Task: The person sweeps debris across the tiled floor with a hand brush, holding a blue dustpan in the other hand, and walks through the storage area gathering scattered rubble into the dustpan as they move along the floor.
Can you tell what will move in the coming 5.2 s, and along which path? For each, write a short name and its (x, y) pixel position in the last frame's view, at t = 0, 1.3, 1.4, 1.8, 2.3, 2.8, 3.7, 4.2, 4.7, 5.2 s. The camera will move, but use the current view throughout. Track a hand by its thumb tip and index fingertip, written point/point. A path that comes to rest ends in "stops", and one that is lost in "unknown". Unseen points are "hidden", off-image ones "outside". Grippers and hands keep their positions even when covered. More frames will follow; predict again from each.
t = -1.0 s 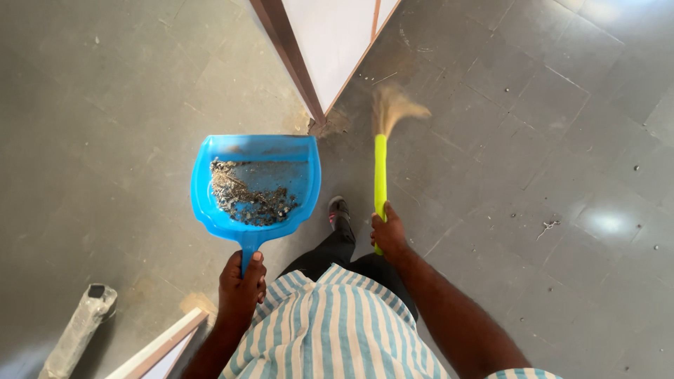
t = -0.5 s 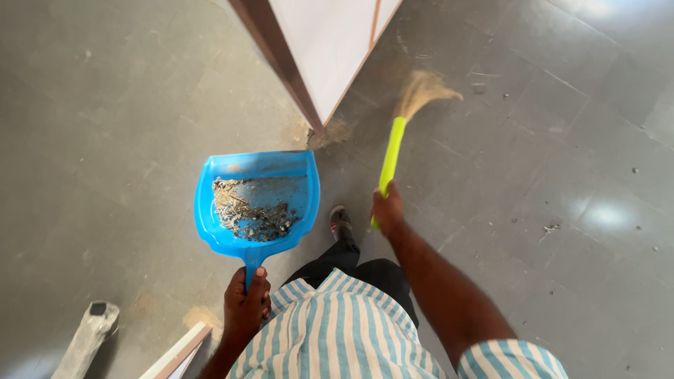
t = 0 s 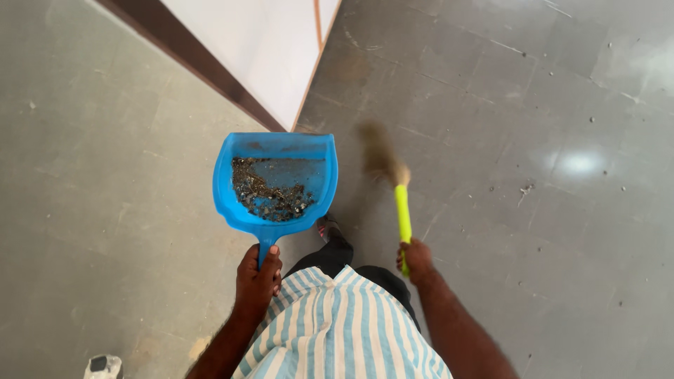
blue plastic dustpan: (275, 184) (337, 153) (344, 147) (349, 127) (423, 109) (431, 101) (432, 85) (416, 71) (389, 37) (417, 17)
straw hand brush with neon yellow handle: (401, 200) (484, 297) (447, 320) (462, 199) (520, 280) (503, 219) (453, 187) (449, 246) (473, 113) (410, 132)
left hand: (274, 248)/(275, 261) (312, 209)/(307, 221) (315, 204)/(310, 216) (324, 182)/(319, 193) (390, 160)/(380, 170) (396, 150)/(385, 161) (391, 124)/(378, 135) (371, 101)/(362, 115) (353, 79)/(348, 96) (384, 60)/(376, 76)
right hand: (397, 235)/(399, 237) (430, 325)/(439, 336) (424, 329)/(417, 340) (445, 219)/(438, 228) (464, 301)/(476, 312) (480, 246)/(479, 255) (422, 210)/(422, 214) (415, 243)/(411, 252) (435, 148)/(447, 151) (429, 169)/(422, 172)

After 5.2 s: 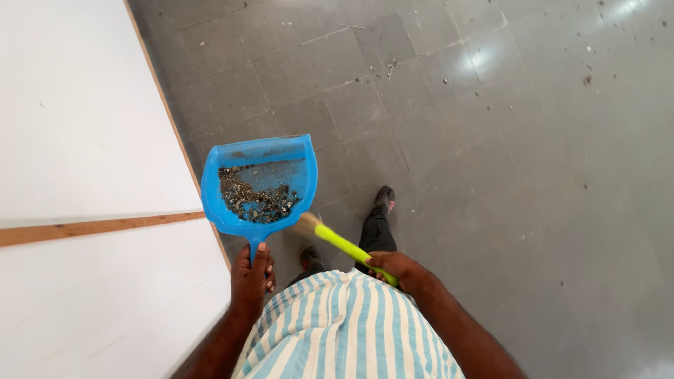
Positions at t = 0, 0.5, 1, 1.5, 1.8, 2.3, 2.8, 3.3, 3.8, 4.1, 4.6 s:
blue plastic dustpan: (259, 188) (269, 167) (279, 158) (270, 172) (268, 145) (226, 81) (205, 84) (197, 84) (175, 86) (163, 61) (177, 35)
straw hand brush with neon yellow handle: (332, 237) (387, 107) (380, 170) (378, 89) (435, 123) (349, 55) (350, 106) (274, 20) (299, 50) (248, 43) outside
left hand: (262, 244)/(267, 254) (290, 222)/(297, 232) (311, 209)/(319, 217) (308, 217)/(317, 225) (299, 190)/(309, 200) (251, 129)/(260, 145) (235, 127)/(246, 141) (231, 124)/(243, 137) (217, 121)/(230, 132) (208, 92)/(222, 104) (222, 62)/(237, 74)
right hand: (368, 258)/(367, 255) (404, 166)/(409, 146) (413, 172)/(415, 181) (417, 144)/(422, 126) (423, 163)/(427, 167) (364, 87)/(366, 85) (353, 117)/(357, 127) (326, 71)/(328, 54) (324, 73)/(328, 77) (309, 58)/(302, 47) (296, 18)/(300, 18)

